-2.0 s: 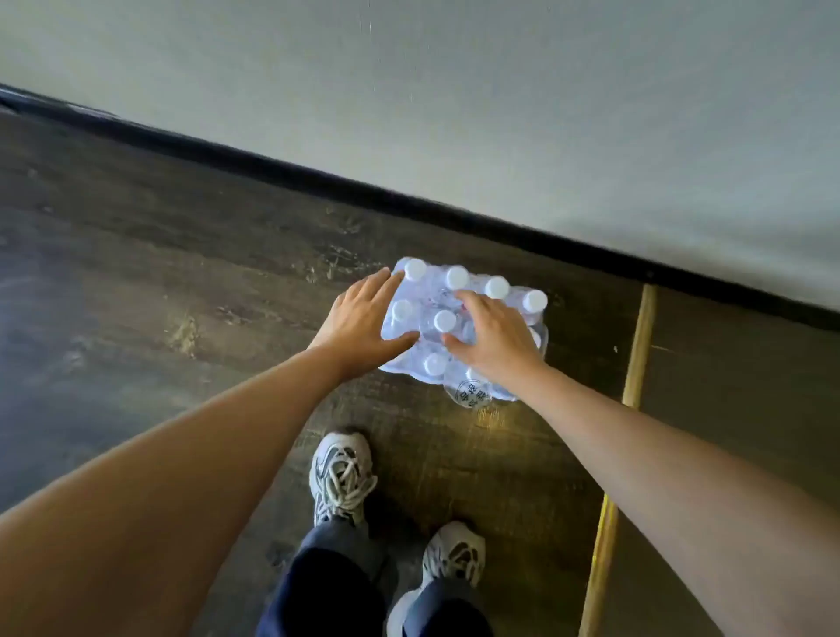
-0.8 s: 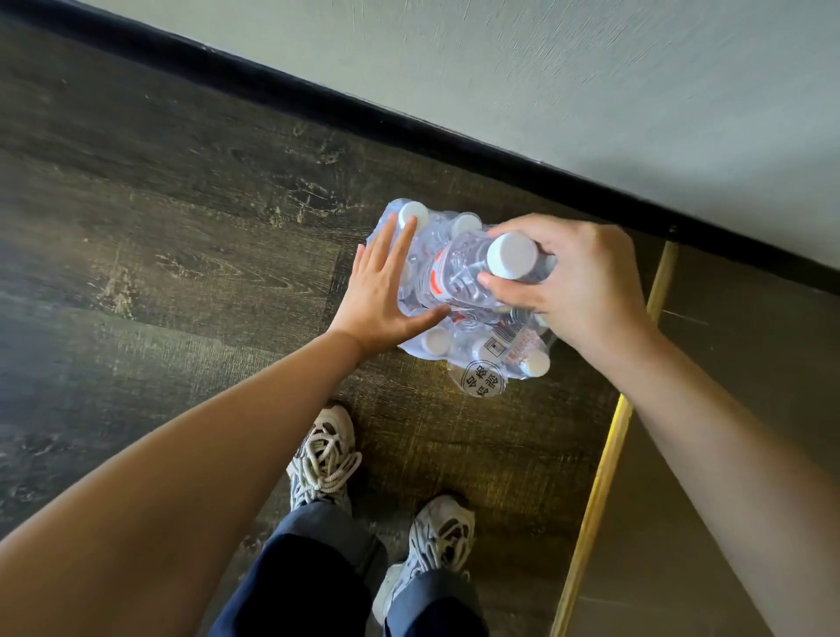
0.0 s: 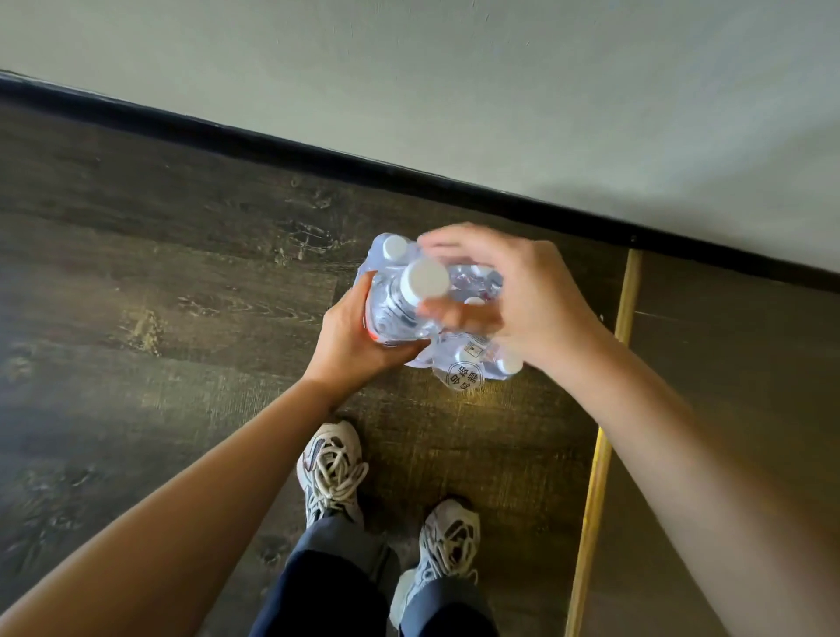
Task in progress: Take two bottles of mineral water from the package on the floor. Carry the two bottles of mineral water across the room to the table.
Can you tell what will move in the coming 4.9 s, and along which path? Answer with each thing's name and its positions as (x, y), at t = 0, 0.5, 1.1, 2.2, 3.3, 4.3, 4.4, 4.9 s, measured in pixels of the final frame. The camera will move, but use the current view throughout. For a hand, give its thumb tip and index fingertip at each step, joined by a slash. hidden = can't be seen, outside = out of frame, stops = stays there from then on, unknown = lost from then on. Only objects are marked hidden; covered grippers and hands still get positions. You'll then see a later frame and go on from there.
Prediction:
clear water bottle with white cap and red-white label: hidden (464, 313) (559, 306) (507, 278) hidden hidden hidden hidden
right hand: (407, 298)/(415, 244) (467, 315)/(469, 296) (595, 330)/(606, 295) (484, 312)/(521, 263) unknown

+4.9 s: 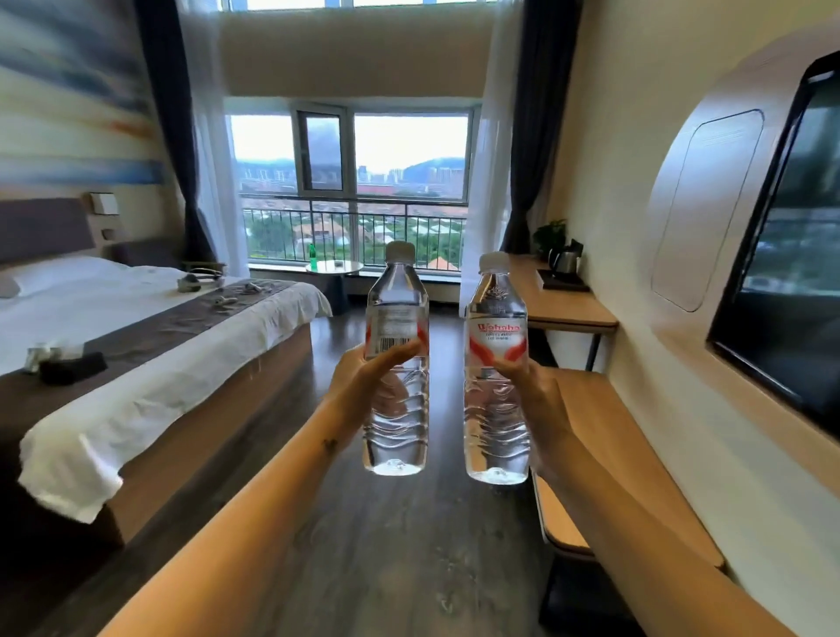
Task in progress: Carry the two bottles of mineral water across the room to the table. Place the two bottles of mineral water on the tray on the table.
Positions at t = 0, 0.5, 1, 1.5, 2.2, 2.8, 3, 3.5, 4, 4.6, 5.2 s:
clear water bottle with white cap and red-white label: (396, 361) (409, 275) (421, 253) (421, 235) (474, 224) (532, 225) (544, 229) (562, 245) (576, 265) (581, 270) (572, 257)
clear water bottle with white cap and red-white label: (496, 370) (449, 277) (446, 252) (438, 231) (488, 227) (536, 227) (548, 231) (563, 247) (578, 268) (583, 270) (574, 259)
left hand: (418, 348)/(415, 351) (417, 265)/(421, 275) (427, 245)/(428, 256) (426, 230)/(427, 234) (477, 220)/(480, 224) (532, 222)/(538, 226) (543, 225)/(551, 230) (559, 244)/(566, 247) (570, 268)/(579, 266) (574, 272)/(585, 271) (581, 250)/(584, 251)
right hand: (488, 355)/(481, 350) (446, 270)/(445, 271) (443, 245)/(444, 249) (437, 227)/(436, 229) (486, 223)/(487, 224) (535, 224)/(537, 226) (547, 228)/(551, 231) (560, 245)/(568, 247) (570, 270)/(582, 267) (574, 272)/(586, 270) (583, 249)/(590, 251)

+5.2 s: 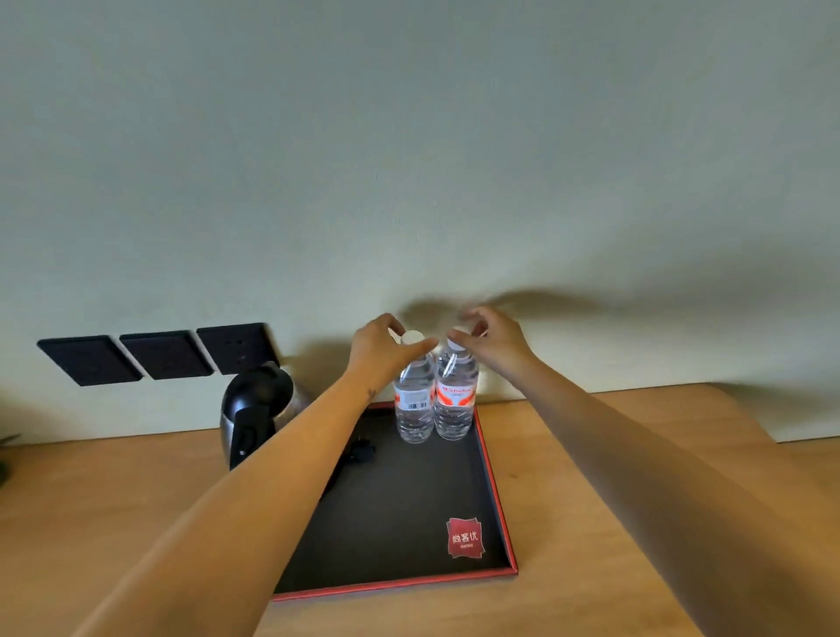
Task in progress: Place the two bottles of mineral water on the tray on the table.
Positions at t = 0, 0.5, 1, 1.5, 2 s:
left hand: (434, 340)/(403, 335) (427, 349)/(410, 330) (409, 357)/(420, 339) (419, 353)/(405, 340) (423, 353)/(407, 343)
right hand: (447, 333)/(459, 317) (451, 350)/(454, 333) (464, 350)/(439, 343) (463, 348)/(453, 336) (451, 354)/(454, 336)

